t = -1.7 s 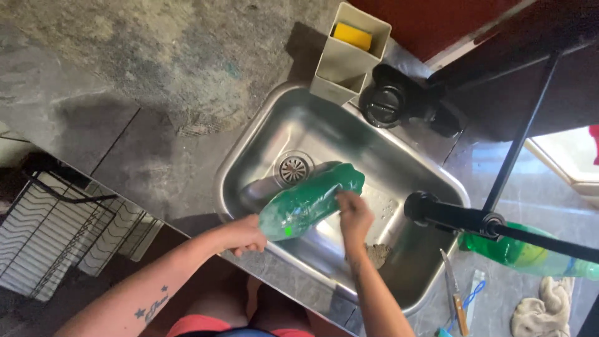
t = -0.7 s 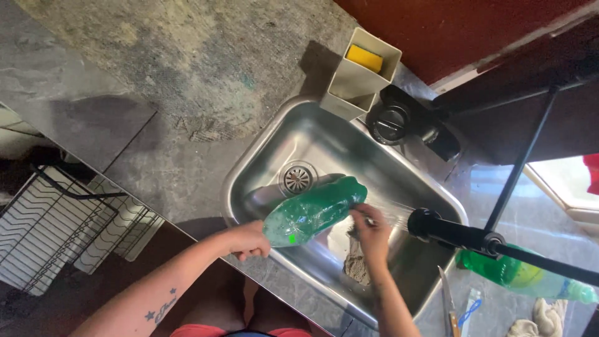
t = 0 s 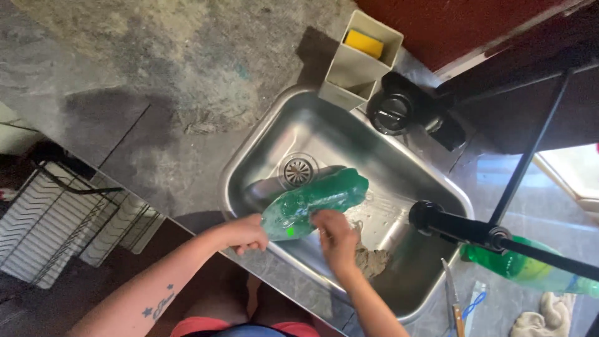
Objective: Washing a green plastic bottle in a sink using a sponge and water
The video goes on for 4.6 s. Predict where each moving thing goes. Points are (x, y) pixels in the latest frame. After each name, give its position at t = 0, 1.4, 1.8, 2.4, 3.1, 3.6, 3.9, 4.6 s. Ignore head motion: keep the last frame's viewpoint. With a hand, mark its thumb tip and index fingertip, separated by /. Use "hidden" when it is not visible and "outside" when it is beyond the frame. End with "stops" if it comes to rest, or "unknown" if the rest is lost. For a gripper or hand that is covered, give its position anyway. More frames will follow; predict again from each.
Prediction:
small dark scouring pad: (315, 223) (323, 225) (328, 222) (337, 217) (327, 226) (319, 232) (324, 224) (322, 229)
right hand: (337, 217)/(330, 213) (322, 219)/(320, 219) (325, 216)/(323, 216) (329, 220)/(324, 219) (323, 222)/(318, 223) (315, 225)/(314, 225) (316, 225)/(317, 223) (319, 217)/(320, 215)

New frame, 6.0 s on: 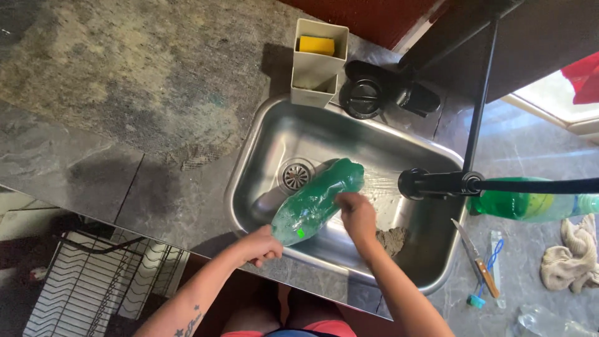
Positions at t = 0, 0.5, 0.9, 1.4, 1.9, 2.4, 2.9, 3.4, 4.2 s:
small dark scouring pad: (342, 201) (343, 199) (339, 203) (341, 202) hidden hidden hidden hidden (364, 213)
right hand: (339, 205)/(334, 201) (340, 209)/(333, 203) (338, 206)/(333, 203) (338, 210)/(334, 206) (334, 208)/(331, 206) (336, 206)/(332, 207) (421, 127)/(437, 113) (411, 115)/(409, 106) (371, 198)/(370, 195)

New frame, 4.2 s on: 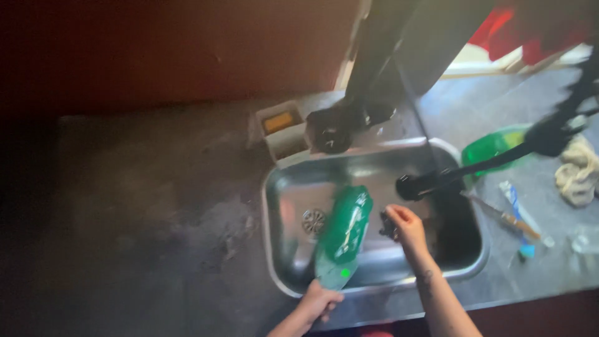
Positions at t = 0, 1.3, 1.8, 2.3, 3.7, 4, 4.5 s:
green plastic bottle with a bright green sticker: (343, 236) (314, 226) (314, 212) (324, 222) (341, 238) stops
small dark scouring pad: (387, 225) hidden (330, 177) (339, 182) hidden hidden (359, 231)
left hand: (343, 297)/(336, 294) (303, 274)/(285, 275) (301, 261)/(293, 258) (319, 268)/(311, 269) (334, 294)/(322, 276) (333, 296)/(322, 279) (332, 298)/(314, 278)
right hand: (385, 209)/(384, 206) (342, 193)/(338, 187) (325, 190)/(327, 182) (337, 199)/(331, 193) (343, 222)/(336, 207) (353, 214)/(348, 209) (362, 218)/(356, 213)

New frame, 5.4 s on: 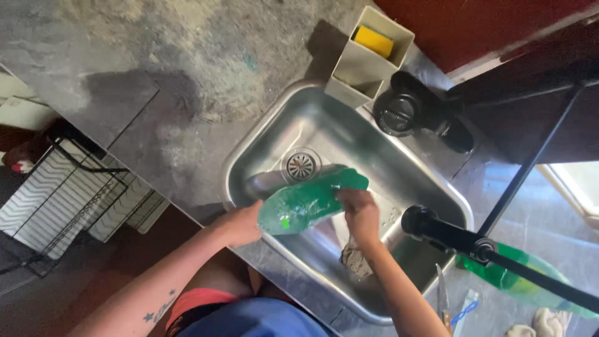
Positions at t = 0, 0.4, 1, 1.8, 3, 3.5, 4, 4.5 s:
small dark scouring pad: (341, 198) (341, 202) (340, 202) (343, 204) (324, 215) (339, 205) (335, 207) hidden

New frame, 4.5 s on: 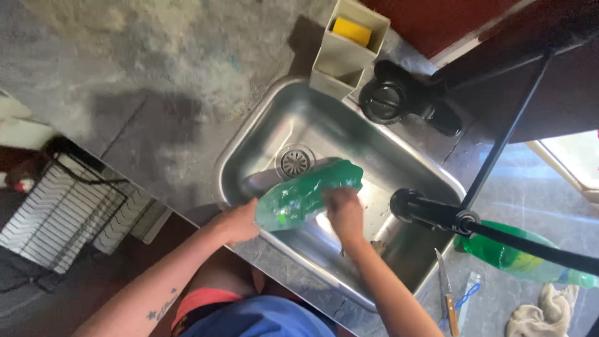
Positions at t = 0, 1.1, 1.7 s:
left hand: (252, 229)/(253, 205) (253, 230)/(256, 216) (253, 230)/(254, 218)
right hand: (323, 196)/(323, 195) (319, 205)/(311, 197) (318, 193)/(313, 190)

